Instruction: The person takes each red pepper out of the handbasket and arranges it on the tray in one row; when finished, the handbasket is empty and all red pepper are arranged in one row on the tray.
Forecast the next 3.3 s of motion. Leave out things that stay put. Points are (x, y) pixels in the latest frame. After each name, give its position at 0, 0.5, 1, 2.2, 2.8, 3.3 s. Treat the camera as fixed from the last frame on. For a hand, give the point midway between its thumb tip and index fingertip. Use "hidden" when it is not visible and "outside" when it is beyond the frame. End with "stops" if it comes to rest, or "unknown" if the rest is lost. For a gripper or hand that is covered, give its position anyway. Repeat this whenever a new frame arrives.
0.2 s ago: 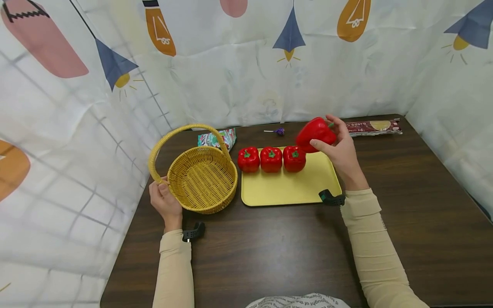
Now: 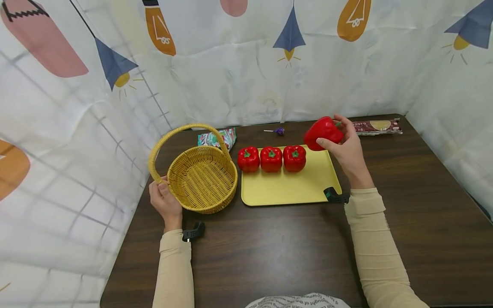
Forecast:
red bell pepper: (324, 134) (331, 141) (326, 148) (321, 156) stops
right hand: (322, 126) (330, 138) (321, 145) (315, 155) (314, 154) (324, 143)

